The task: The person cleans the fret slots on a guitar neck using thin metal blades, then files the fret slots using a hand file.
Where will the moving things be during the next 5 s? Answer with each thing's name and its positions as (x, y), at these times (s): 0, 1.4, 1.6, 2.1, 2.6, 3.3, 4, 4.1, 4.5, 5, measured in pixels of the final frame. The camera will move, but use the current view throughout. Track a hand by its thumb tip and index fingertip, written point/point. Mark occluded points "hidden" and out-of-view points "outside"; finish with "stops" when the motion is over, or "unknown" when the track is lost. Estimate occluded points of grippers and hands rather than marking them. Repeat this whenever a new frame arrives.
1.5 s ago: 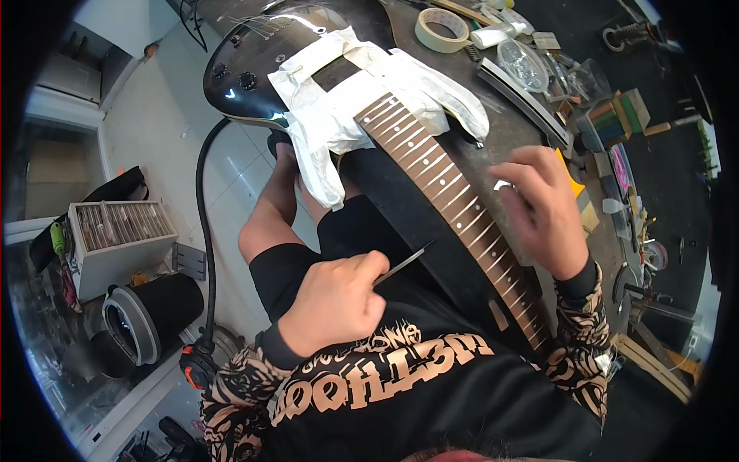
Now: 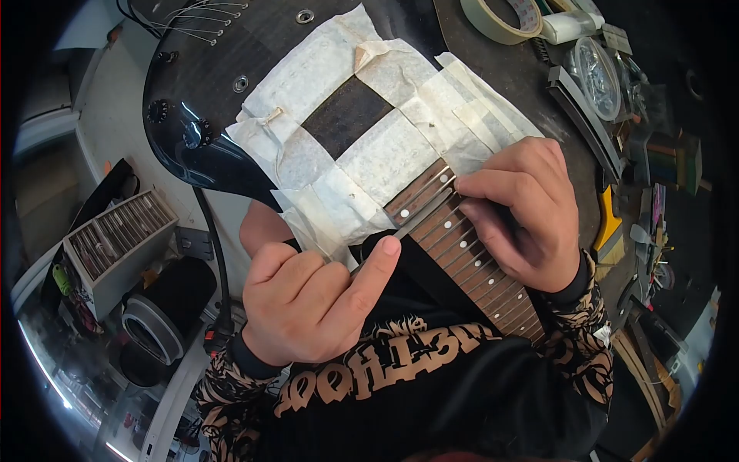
flat thin metal blade: (420, 215) (391, 241) (438, 201) (402, 231) (450, 187) (448, 188) (427, 209) (390, 239) (385, 267) (423, 212)
left hand: (348, 277)/(390, 239) (335, 295)/(369, 255) (359, 267)/(405, 215) (334, 298)/(371, 249) (361, 267)/(408, 214) (362, 261)/(413, 208) (342, 279)/(384, 236) (326, 296)/(362, 255) (331, 308)/(355, 286) (340, 281)/(376, 241)
right hand: (473, 206)/(466, 184) (473, 197)/(487, 179) (477, 193)/(487, 174) (509, 171)/(500, 147) (515, 170)/(500, 140) (519, 169)/(504, 137) (522, 171)/(501, 136) (521, 172)/(502, 136) (520, 173)/(498, 133) (521, 174)/(496, 135)

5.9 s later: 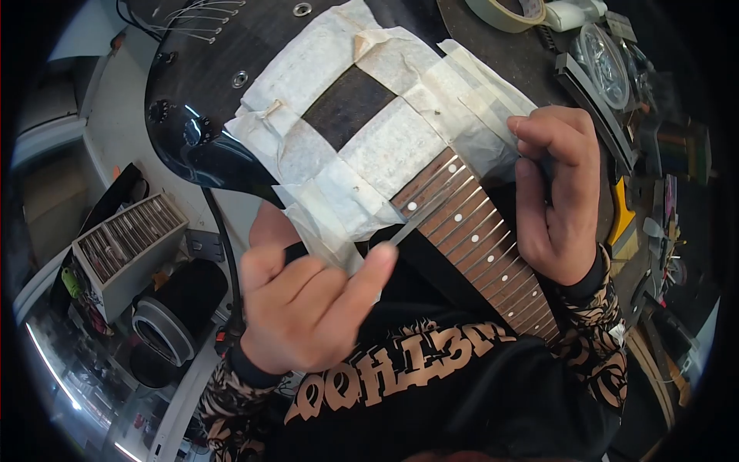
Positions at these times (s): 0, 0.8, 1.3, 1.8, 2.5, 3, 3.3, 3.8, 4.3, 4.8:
flat thin metal blade: (416, 219) (430, 213) (447, 236) (400, 233) (429, 208) (384, 248) (390, 243) (433, 203) (419, 216) (461, 213)
left hand: (339, 292)/(378, 244) (344, 281)/(360, 241) (362, 280)/(393, 253) (338, 284)/(371, 248) (343, 277)/(382, 233) (319, 297)/(349, 256) (320, 294)/(349, 256) (343, 275)/(386, 223) (342, 277)/(387, 223) (363, 271)/(418, 229)
right hand: (536, 163)/(507, 119) (508, 188)/(501, 149) (484, 219)/(480, 195) (505, 166)/(481, 135) (507, 163)/(484, 132) (510, 162)/(489, 132) (510, 162)/(489, 132) (505, 164)/(485, 128) (505, 165)/(487, 125) (500, 206)/(495, 181)

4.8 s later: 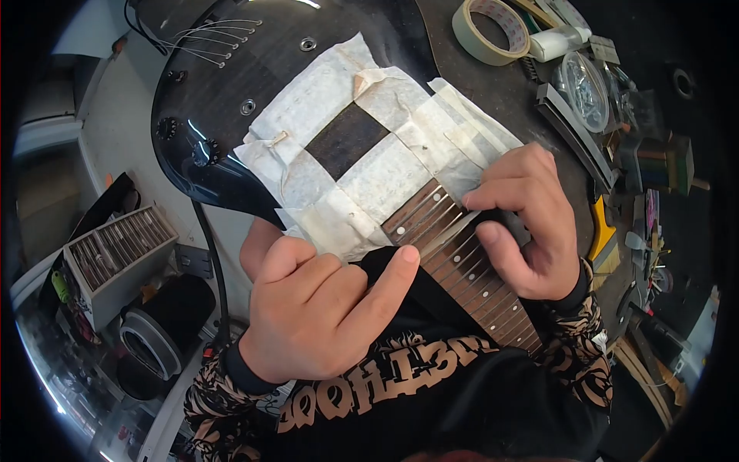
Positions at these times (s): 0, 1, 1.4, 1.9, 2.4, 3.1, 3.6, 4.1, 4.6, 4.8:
flat thin metal blade: (445, 236) (373, 241) (394, 220) (405, 209) (401, 214) (410, 203) (405, 209) (413, 201) (443, 182) (427, 185)
left hand: (356, 288)/(406, 250) (300, 293)/(341, 251) (315, 289)/(353, 236) (321, 280)/(366, 224) (318, 286)/(362, 230) (329, 270)/(377, 217) (322, 285)/(365, 231) (336, 272)/(380, 218) (355, 255)/(406, 200) (377, 285)/(385, 225)
right hand: (480, 229)/(474, 207) (468, 202)/(455, 176) (470, 197)/(457, 172) (473, 198)/(460, 173) (475, 198)/(461, 165) (482, 190)/(468, 152) (486, 191)/(471, 152) (490, 191)/(469, 148) (498, 188)/(498, 133) (505, 272)/(521, 206)

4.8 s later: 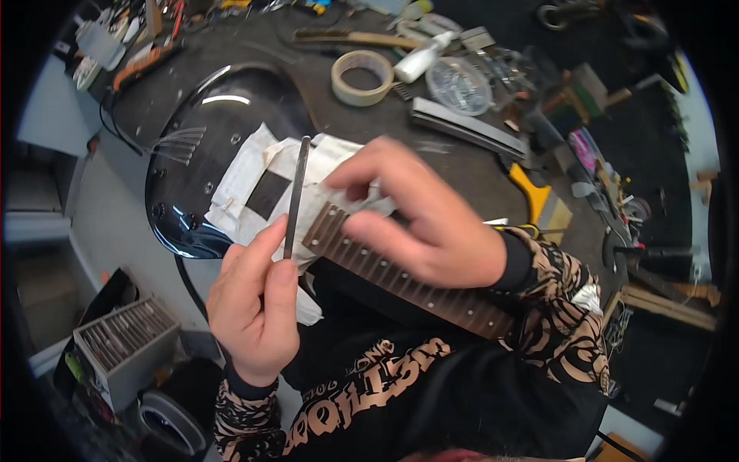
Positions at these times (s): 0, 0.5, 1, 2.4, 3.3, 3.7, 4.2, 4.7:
flat thin metal blade: (296, 199) (471, 239) (677, 189) hidden hidden hidden hidden hidden
needle-thin metal blade: hidden hidden hidden hidden hidden (449, 208) (315, 193) (358, 217)
hand file with yellow and black handle: (528, 230) (528, 230) (528, 230) (518, 225) (507, 180) stops
left hand: (287, 266)/(277, 225) (435, 321)/(421, 292) (490, 368)/(498, 351) (389, 343)/(391, 340) (373, 348)/(379, 342) (315, 293)/(291, 266) (284, 234)/(284, 215) (341, 260)/(337, 239)
right hand: (351, 230)/(334, 186) (457, 300)/(445, 289) (668, 201)/(659, 193) (511, 244)/(511, 220) (500, 242)/(500, 232) (485, 205)/(472, 198) (395, 145)/(381, 106) (380, 206)/(360, 181)

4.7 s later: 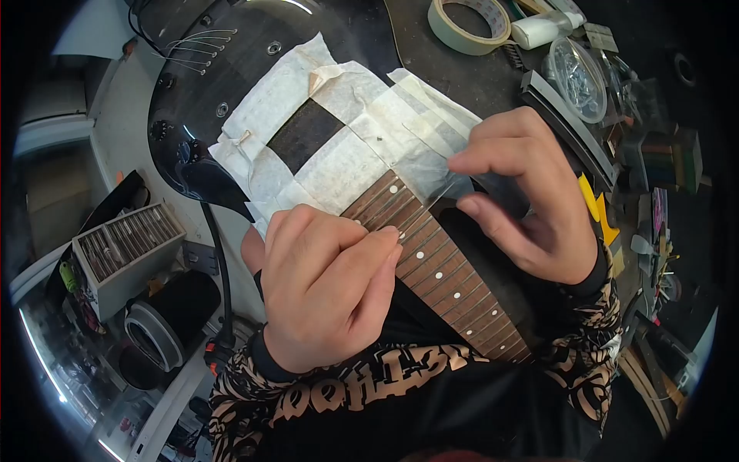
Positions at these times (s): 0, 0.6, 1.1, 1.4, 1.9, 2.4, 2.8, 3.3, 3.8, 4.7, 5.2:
hand file with yellow and black handle: (590, 203) (590, 203) (594, 231) (628, 217) (325, 280) (331, 300) (330, 303) (329, 302) (334, 301) stops
left hand: (385, 255)/(391, 234) (381, 252)/(396, 235) (556, 305)/(555, 301) (560, 337)/(580, 313) (267, 343)/(273, 279) (294, 353)/(309, 302) (290, 355)/(306, 304) (286, 357)/(304, 305) (290, 354)/(310, 303) (294, 353)/(313, 302) (298, 353)/(317, 297)
right hand: (463, 202)/(454, 164) (457, 213)/(448, 171) (597, 242)/(611, 226) (632, 236)/(639, 220) (512, 230)/(499, 205) (448, 285)/(409, 253) (451, 279)/(407, 253) (450, 276)/(412, 250) (451, 276)/(412, 247) (444, 279)/(407, 248) (443, 280)/(406, 245)

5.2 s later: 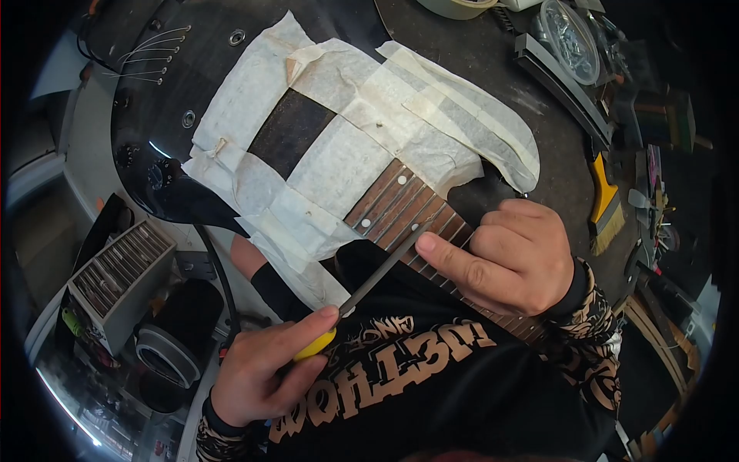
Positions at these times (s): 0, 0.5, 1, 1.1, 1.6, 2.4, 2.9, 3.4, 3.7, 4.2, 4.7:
hand file with yellow and black handle: (352, 301) (358, 296) (361, 292) (360, 295) (335, 288) (353, 302) (358, 297) (361, 295) (357, 300) (362, 296) (353, 294)
left hand: (322, 362)/(332, 304) (323, 363)/(334, 307) (325, 359)/(337, 301) (328, 357)/(341, 299) (307, 360)/(307, 304) (319, 362)/(334, 307) (322, 361)/(337, 304) (323, 360)/(339, 301) (322, 361)/(338, 303) (327, 359)/(341, 300) (323, 358)/(331, 302)
right hand: (460, 265)/(421, 237) (455, 265)/(420, 238) (458, 265)/(421, 240) (458, 265)/(421, 240) (476, 215)/(458, 184) (463, 262)/(429, 231) (459, 266)/(429, 233) (459, 268)/(428, 234) (460, 270)/(429, 233) (461, 270)/(425, 234) (467, 254)/(437, 212)

